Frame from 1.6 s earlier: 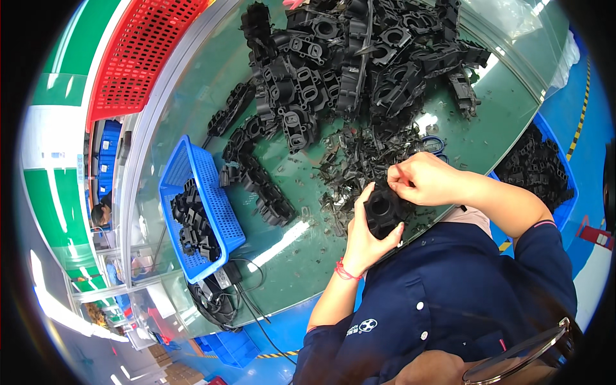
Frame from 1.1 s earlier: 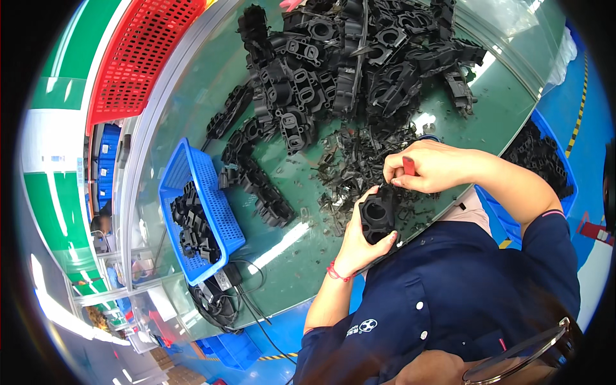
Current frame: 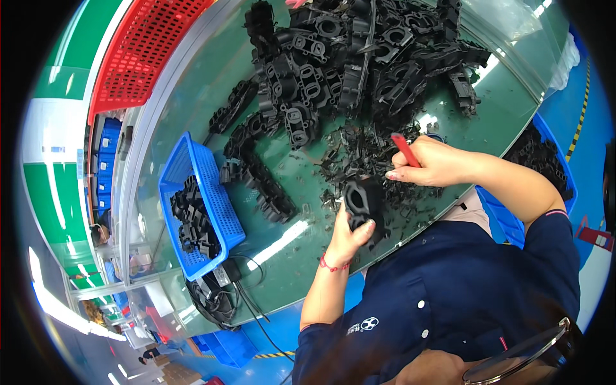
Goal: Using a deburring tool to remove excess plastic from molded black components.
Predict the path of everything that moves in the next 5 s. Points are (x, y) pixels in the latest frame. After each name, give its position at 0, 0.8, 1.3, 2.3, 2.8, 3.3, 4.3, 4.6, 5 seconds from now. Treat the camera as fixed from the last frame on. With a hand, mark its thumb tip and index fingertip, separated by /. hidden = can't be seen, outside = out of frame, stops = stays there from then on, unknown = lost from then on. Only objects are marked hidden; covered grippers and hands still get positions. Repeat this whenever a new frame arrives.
red deburring tool: (406, 152) (398, 191) (400, 169) (404, 157) (426, 147) (425, 189) (415, 217) (422, 218) (429, 185)
black two-hole molded part: (365, 208) (358, 189) (363, 198) (384, 205) (368, 183) stops
left hand: (374, 220)/(366, 186) (378, 197)/(356, 177) (375, 209)/(362, 183) (350, 204)/(383, 183) (354, 186)/(359, 170) (362, 186)/(364, 171) (353, 187)/(361, 173) stops
right hand: (393, 176)/(419, 175) (398, 205)/(400, 203) (395, 191)/(394, 193) (400, 183)/(378, 164) (410, 150)/(388, 156) (405, 203)/(396, 193) (402, 209)/(395, 203) (400, 204)/(394, 197) (403, 195)/(398, 187)

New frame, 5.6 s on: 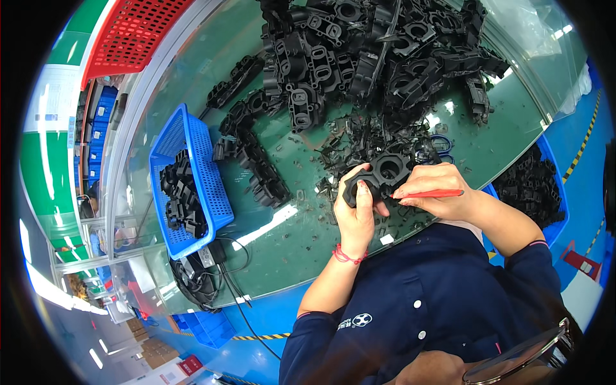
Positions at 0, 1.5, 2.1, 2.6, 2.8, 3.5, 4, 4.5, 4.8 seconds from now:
red deburring tool: (429, 194) (428, 190) (429, 196) (413, 215) (410, 216) (424, 205) (420, 178) (419, 176) (432, 182)
left hand: (360, 182)/(366, 166) (355, 177)/(363, 162) (361, 177)/(363, 162) (359, 175)/(362, 163) (353, 173)/(363, 162) (363, 173)/(370, 163) (353, 172)/(362, 159) (367, 186)/(351, 160) (358, 186)/(351, 162)
right hand: (404, 203)/(399, 194) (410, 193)/(402, 187) (407, 196)/(399, 190) (406, 206)/(393, 198) (403, 206)/(391, 198) (406, 197)/(405, 192) (407, 188)/(407, 192) (405, 189)/(400, 187) (409, 190)/(400, 181)

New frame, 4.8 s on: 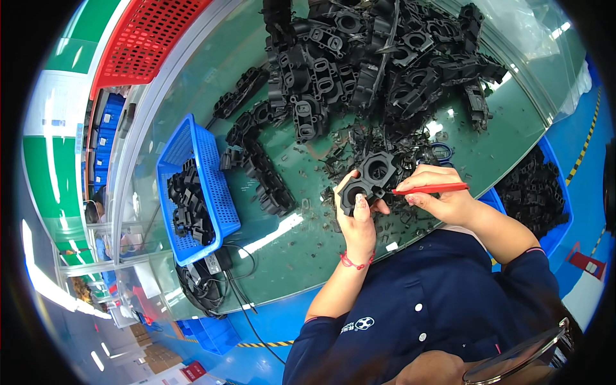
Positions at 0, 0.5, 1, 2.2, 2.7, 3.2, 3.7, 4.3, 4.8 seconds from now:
red deburring tool: (431, 189) (426, 200) (421, 204) (425, 195) (413, 220) (416, 215) (415, 220) (454, 162) (445, 176)
black two-hole molded part: (369, 182) (374, 182) (380, 184) (382, 185) (373, 177) (372, 175) (372, 174) (368, 167) (360, 167)
left hand: (360, 194)/(354, 171) (362, 194)/(360, 173) (369, 197)/(360, 176) (369, 193)/(365, 175) (356, 187)/(363, 173) (355, 185)/(363, 171) (355, 183)/(371, 173) (351, 176)/(363, 165) (359, 188)/(346, 164)
right hand: (409, 197)/(400, 189) (405, 201)/(398, 192) (403, 204)/(398, 195) (406, 203)/(401, 197) (408, 211)/(400, 206) (408, 207)/(398, 198) (403, 203)/(397, 193) (422, 153)/(416, 141) (420, 189)/(404, 185)

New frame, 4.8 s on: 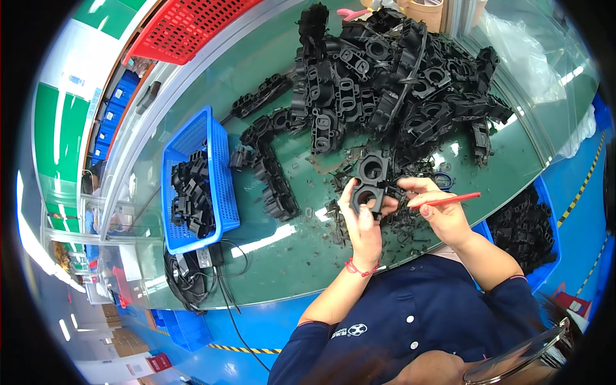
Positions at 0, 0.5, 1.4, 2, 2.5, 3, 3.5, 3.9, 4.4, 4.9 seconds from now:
red deburring tool: (447, 200) (447, 184) (443, 204) (440, 200) (438, 209) (422, 236) (419, 230) (466, 185) (446, 185) (448, 190)
black two-hole molded part: (371, 183) (401, 195) (391, 197) (390, 192) (390, 193) (387, 189) (388, 185) (384, 183) (390, 201) (389, 202)
left hand: (368, 202)/(357, 179) (377, 211)/(356, 168) (388, 198)/(370, 180) (379, 201)/(367, 182) (379, 203)/(365, 183) (374, 201)/(360, 185) (379, 194)/(369, 185) (371, 196)/(359, 177) (376, 214)/(369, 179) (337, 214)/(356, 172)
right hand: (423, 210)/(409, 204) (440, 190)/(426, 196) (412, 217)/(407, 211) (415, 209)/(411, 204) (412, 215)/(409, 209) (411, 221)/(406, 215) (410, 212)/(407, 209) (442, 173)/(436, 163) (419, 189)/(407, 172) (415, 188)/(403, 178)

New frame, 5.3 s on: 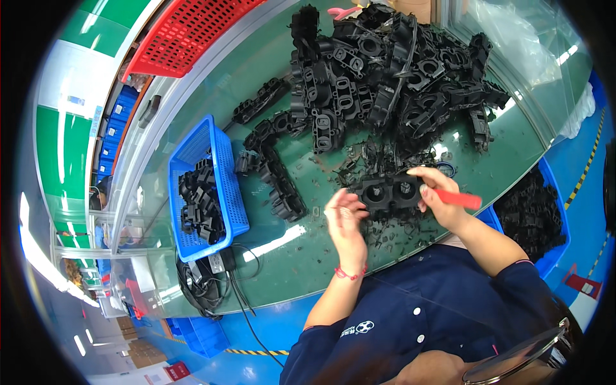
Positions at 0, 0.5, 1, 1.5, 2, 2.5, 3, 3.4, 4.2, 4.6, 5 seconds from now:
red deburring tool: (453, 199) (429, 242) (451, 220) (450, 217) (452, 213) (441, 197) (413, 210) (390, 210) (367, 185) (443, 205) (473, 184)
black two-hole molded part: (392, 192) (373, 197) (354, 201) (263, 192) (189, 161) hidden hidden hidden hidden hidden hidden
black two-hole molded part: (247, 163) (247, 163) (247, 163) (247, 163) (247, 163) (247, 163) (264, 194) (258, 205) (338, 198) (411, 222) (441, 182)
long black molded strip with round holes: (280, 186) (280, 186) (280, 186) (280, 186) (280, 186) (294, 209) (299, 213) (299, 213) (315, 227) (298, 209) (293, 201)
left hand: (347, 208)/(342, 188) (382, 212)/(350, 180) (338, 206)/(357, 183) (248, 201)/(260, 172) (276, 180)/(240, 181) (295, 218)/(298, 207) (266, 188)/(248, 195) (257, 214)/(232, 209) (315, 204)/(307, 169) (293, 182)/(282, 163) (379, 205)/(359, 166)
right hand: (417, 192)/(409, 175) (399, 227)/(393, 213) (416, 214)/(411, 203) (417, 214)/(414, 212) (424, 213)/(422, 204) (427, 196)/(410, 210) (396, 213)/(379, 217) (378, 218)/(363, 216) (353, 208)/(344, 179) (442, 233)/(405, 192) (459, 213)/(443, 163)

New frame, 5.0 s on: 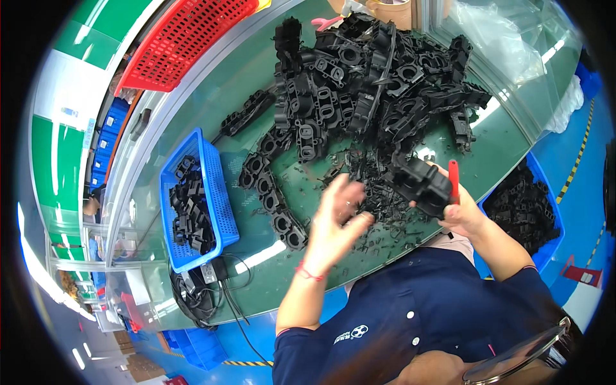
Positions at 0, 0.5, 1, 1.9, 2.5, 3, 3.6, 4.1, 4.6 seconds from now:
red deburring tool: (454, 185) (451, 192) (419, 202) (475, 160) (405, 197) (399, 226) (417, 228) (442, 163) (425, 189)
black two-hole molded part: (422, 185) (374, 215) (383, 217) (380, 213) (361, 202) (357, 200) (351, 196) (354, 209) (362, 207)
left hand: (361, 210)/(341, 174) (352, 204)/(383, 199) (360, 206)/(377, 193) (356, 203)/(367, 193) (336, 194)/(360, 186) (336, 198)/(350, 186) (349, 195)/(327, 181) (331, 199)/(361, 184) (341, 206)/(370, 190)
right hand: (441, 214)/(424, 167) (441, 185)/(419, 204) (394, 215)/(390, 210) (442, 149)/(433, 144) (384, 214)/(376, 211) (383, 218)/(376, 213) (394, 205)/(392, 200) (415, 167)/(408, 164) (400, 198)/(392, 191)

